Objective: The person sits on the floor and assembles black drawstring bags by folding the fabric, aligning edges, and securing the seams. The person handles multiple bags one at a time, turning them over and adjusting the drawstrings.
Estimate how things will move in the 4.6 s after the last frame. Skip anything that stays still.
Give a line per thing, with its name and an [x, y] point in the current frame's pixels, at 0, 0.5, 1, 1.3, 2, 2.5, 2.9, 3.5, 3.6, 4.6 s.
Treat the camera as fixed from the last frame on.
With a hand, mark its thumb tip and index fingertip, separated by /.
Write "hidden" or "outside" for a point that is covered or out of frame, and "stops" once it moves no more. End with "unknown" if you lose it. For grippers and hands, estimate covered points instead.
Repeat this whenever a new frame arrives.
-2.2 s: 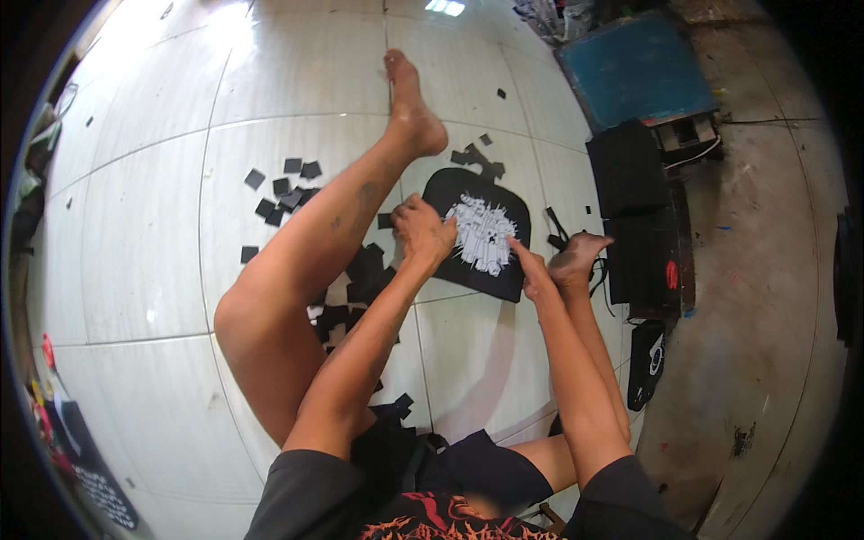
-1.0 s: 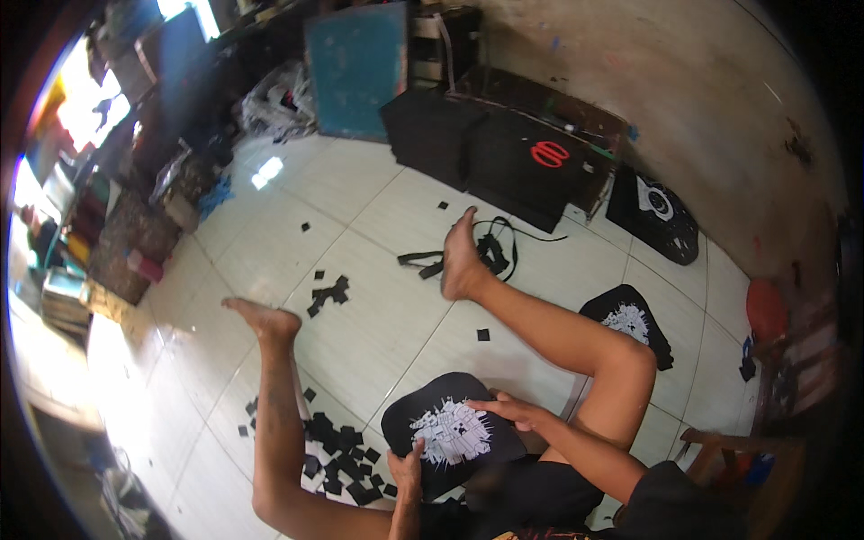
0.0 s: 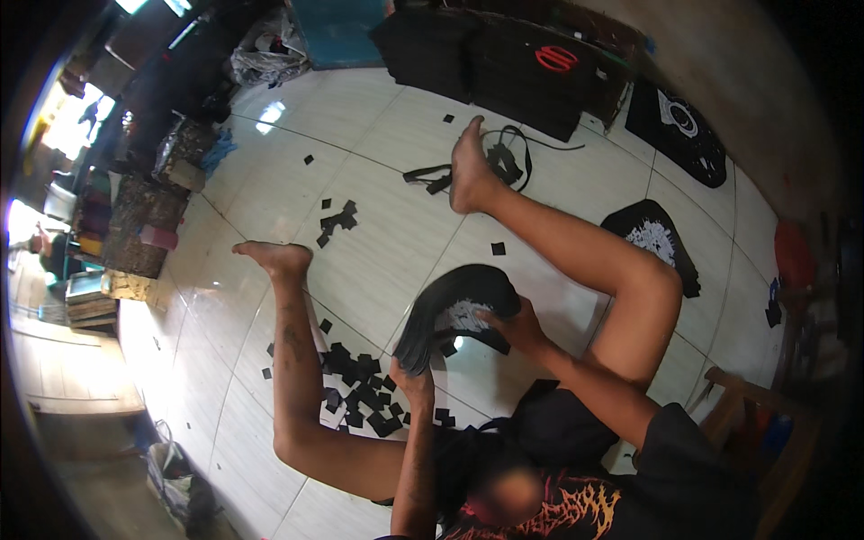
thick stack of black printed fabric panels: [456, 310] [445, 343] [445, 340] [453, 336] [412, 294] [403, 295] [407, 295] [421, 289] [420, 281] [372, 258]
thin stack of black printed fabric panels: [651, 243] [651, 243] [651, 243] [651, 243] [651, 243] [651, 243] [654, 243] [667, 220] [683, 199] [456, 354]
left hand: [421, 343]/[410, 335] [418, 354]/[407, 342] [425, 361]/[410, 353] [427, 345]/[415, 355] [359, 296]/[368, 316] [350, 313]/[356, 313] [355, 315]/[364, 321] [383, 308]/[371, 319] [384, 300]/[371, 311] [443, 379]/[429, 385]
right hand: [473, 317]/[477, 293] [481, 340]/[475, 313] [477, 331]/[473, 308] [473, 319]/[487, 307] [426, 266]/[442, 249] [674, 294]/[669, 298] [515, 202]/[511, 208] [687, 231]/[686, 219] [711, 189]/[709, 185] [488, 406]/[486, 412]

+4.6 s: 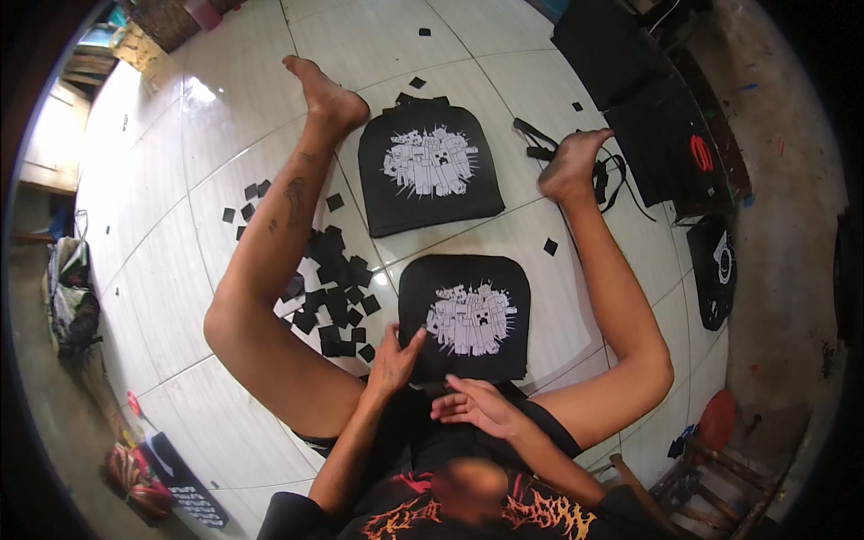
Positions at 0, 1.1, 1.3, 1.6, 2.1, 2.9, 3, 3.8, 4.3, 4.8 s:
thin stack of black printed fabric panels: [466, 319] [467, 321] [489, 288] [492, 301] [480, 316] [463, 336] [462, 338] [463, 342] [466, 373] [508, 347]
left hand: [424, 330]/[396, 324] [426, 324]/[416, 313] [432, 320]/[430, 295] [442, 320]/[448, 289] [427, 315]/[453, 295] [433, 381]/[435, 339] [437, 338]/[431, 297] [475, 304]/[470, 296] [443, 337]/[430, 335] [463, 332]/[455, 303]
right hand: [456, 382]/[445, 385] [500, 316]/[507, 307] [517, 315]/[527, 305] [523, 321]/[533, 304] [531, 332]/[515, 300] [505, 376]/[499, 345] [504, 344]/[503, 308] [506, 335]/[498, 304] [494, 342]/[489, 327] [515, 331]/[513, 302]

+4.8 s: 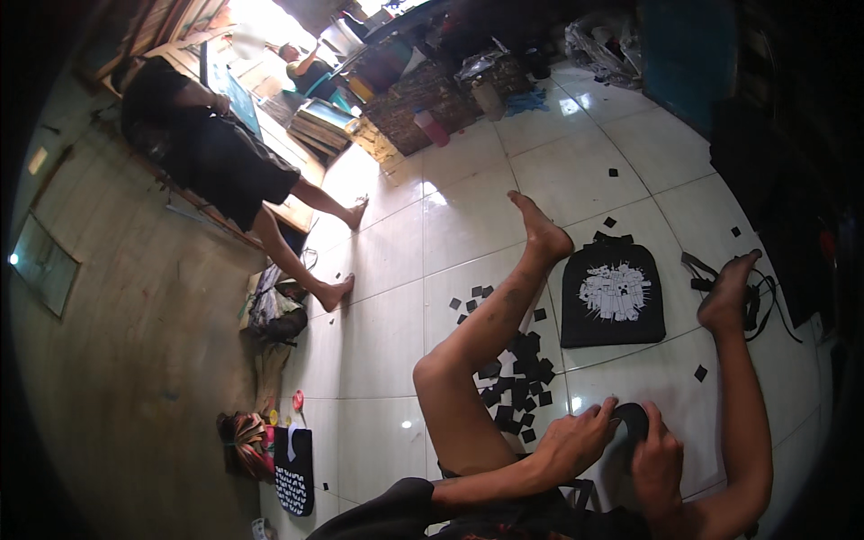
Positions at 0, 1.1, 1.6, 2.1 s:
thin stack of black printed fabric panels: [624, 432] [627, 456] [626, 461] [616, 459]
left hand: [602, 425]/[603, 402] [597, 433]/[625, 401] [593, 444]/[627, 410] [580, 447]/[616, 409]
right hand: [643, 434]/[647, 408] [642, 466]/[654, 427] [642, 467]/[656, 433] [638, 469]/[648, 438]

